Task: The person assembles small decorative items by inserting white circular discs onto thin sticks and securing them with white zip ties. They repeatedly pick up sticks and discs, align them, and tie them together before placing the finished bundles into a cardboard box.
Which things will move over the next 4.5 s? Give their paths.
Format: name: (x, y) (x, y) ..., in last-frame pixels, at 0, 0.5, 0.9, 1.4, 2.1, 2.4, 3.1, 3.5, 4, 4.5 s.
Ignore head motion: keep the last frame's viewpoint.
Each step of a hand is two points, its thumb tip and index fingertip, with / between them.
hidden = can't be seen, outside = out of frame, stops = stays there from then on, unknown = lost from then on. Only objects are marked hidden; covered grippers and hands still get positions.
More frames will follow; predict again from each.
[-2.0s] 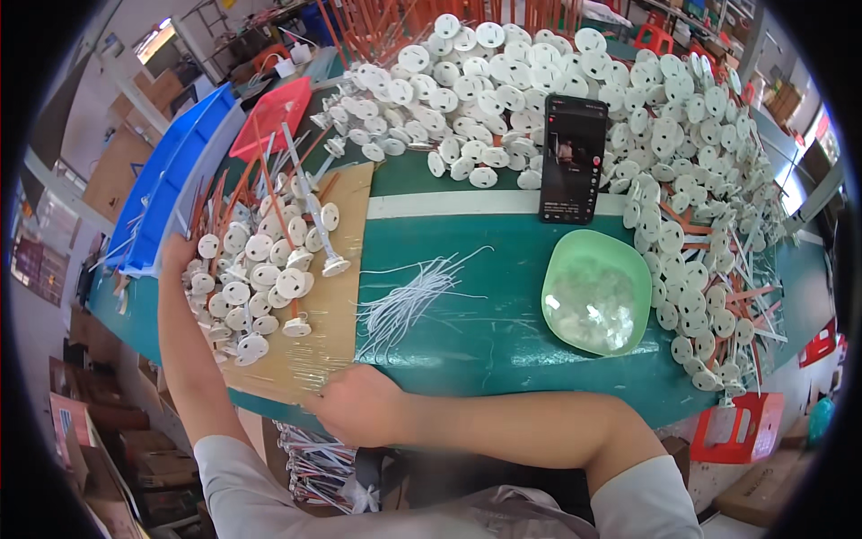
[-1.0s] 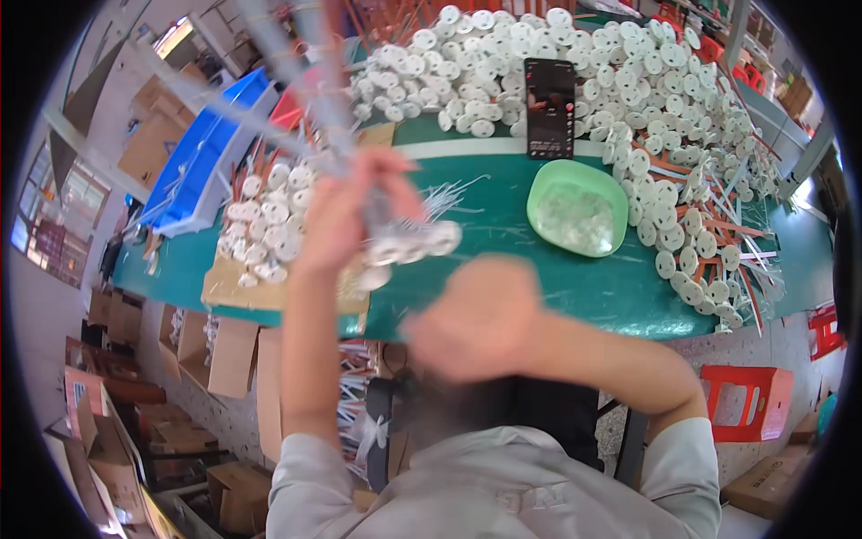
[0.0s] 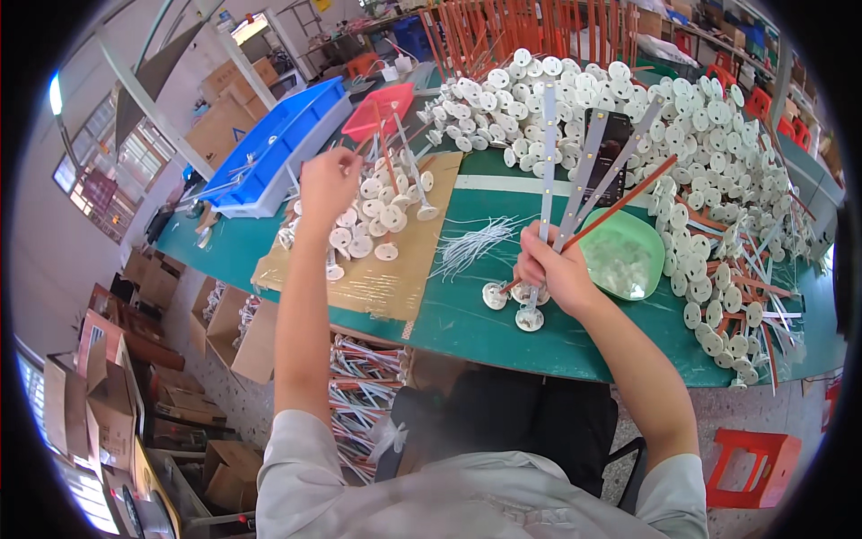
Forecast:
bundle of orange and white sticks with white discs: (552, 232) (548, 235) (545, 238) (579, 226) (578, 234) (575, 234) (578, 235) (577, 236) (576, 235) (570, 239)
left hand: (358, 162)/(354, 162) (399, 160)/(377, 165) (392, 151)/(384, 152) (514, 274)/(514, 267) (311, 185)/(296, 196) (315, 200)/(304, 206) (297, 193)/(294, 196) (312, 184)/(305, 184) (295, 160)/(291, 164) (322, 197)/(312, 196)
right hand: (523, 234)/(524, 243) (515, 241)/(522, 254) (509, 244)/(511, 254) (547, 218)/(546, 222) (541, 239)/(546, 245) (541, 237)/(545, 244) (542, 238)/(549, 243) (541, 238)/(547, 245) (538, 238)/(544, 242) (533, 240)/(538, 245)

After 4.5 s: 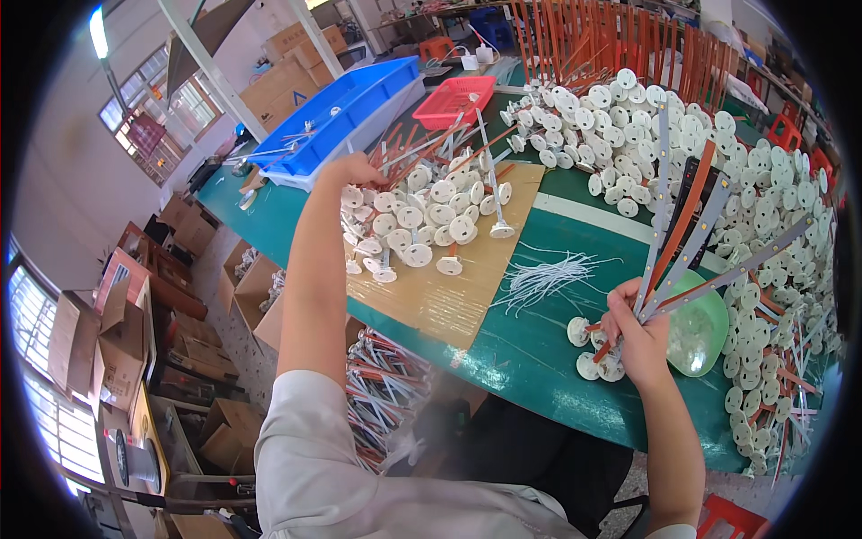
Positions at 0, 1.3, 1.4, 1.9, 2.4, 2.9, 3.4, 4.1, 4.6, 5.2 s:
bundle of orange and white sticks with white discs: (649, 302) (576, 472) (574, 473) (561, 486) (595, 526) hidden hidden hidden outside (604, 496)
left hand: (382, 185)/(370, 181) (557, 505)/(573, 483) (561, 501)/(581, 476) (578, 512)/(594, 447) (598, 523)/(602, 512) (602, 535)/(628, 513) (605, 525)/(627, 510) outside outside (557, 499)/(578, 479)
right hand: (612, 295)/(615, 300) (546, 492)/(574, 461) (554, 480)/(573, 460) (530, 499)/(556, 464) outside/(629, 524) outside/(554, 521) (577, 531)/(616, 498) outside outside/(526, 537) (568, 497)/(586, 501)

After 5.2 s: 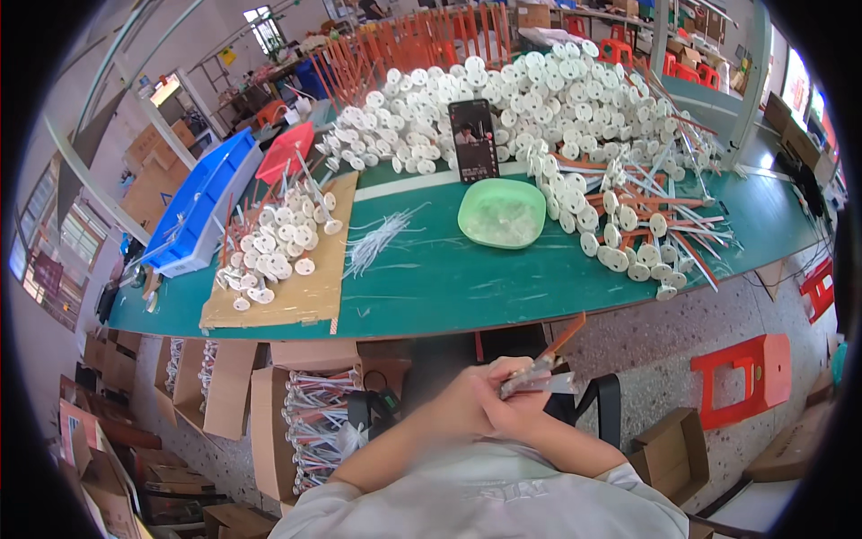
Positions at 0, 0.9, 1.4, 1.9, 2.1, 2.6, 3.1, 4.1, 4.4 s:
bundle of orange and white sticks with white discs: (525, 381) (523, 370) (510, 364) (365, 366) (371, 360) (388, 361) (401, 371) (486, 367) (471, 366)
left hand: (496, 413)/(502, 388) (497, 400)/(504, 414) (487, 401)/(501, 411) (385, 380)/(404, 386) (384, 381)/(403, 387) (394, 381)/(414, 388) (406, 390)/(423, 395) (489, 398)/(497, 377) (482, 396)/(489, 369)
right hand: (473, 386)/(492, 382) (481, 390)/(492, 377) (469, 379)/(479, 379) (403, 249)/(406, 235) (422, 240)/(423, 225) (419, 246)/(414, 237) (418, 236)/(416, 231) (494, 413)/(466, 394) (480, 416)/(458, 395)

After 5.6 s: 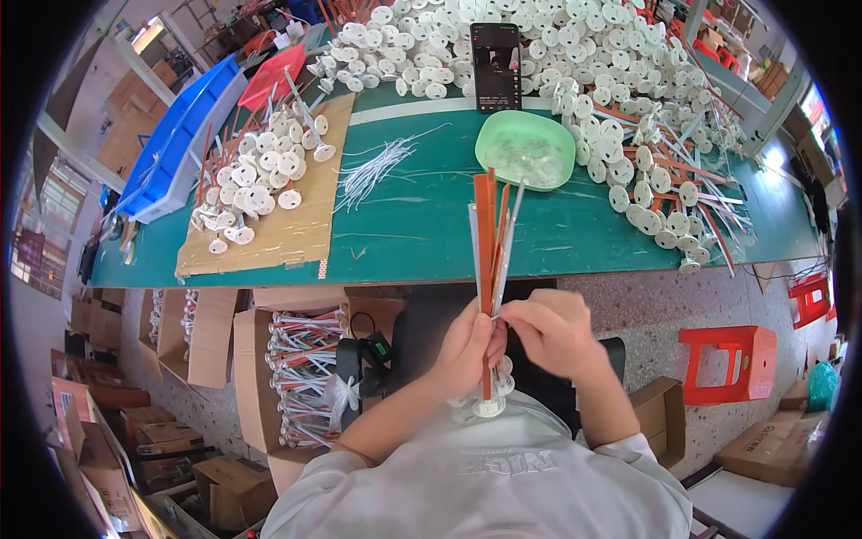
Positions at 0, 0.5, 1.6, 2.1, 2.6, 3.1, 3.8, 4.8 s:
bundle of orange and white sticks with white discs: (490, 290) (502, 310) (506, 315) (500, 317) (502, 319) (508, 327) (495, 315) (497, 311)
thin white tie: (498, 318) (510, 337) (504, 340) (499, 350) (499, 350) (497, 350) (483, 336) (488, 329)
left hand: (484, 312)/(507, 320) (482, 329)/(520, 359) (490, 339)/(501, 325) (483, 343)/(481, 321) (486, 341)/(490, 324) (487, 350)/(485, 327) (480, 337)/(481, 318) (487, 334)/(482, 314)
right hand: (509, 316)/(509, 312) (529, 324)/(537, 314) (504, 348)/(506, 337) (506, 347)/(504, 336) (516, 349)/(511, 334) (499, 354)/(490, 356) (504, 349)/(500, 335) (505, 339)/(505, 322)

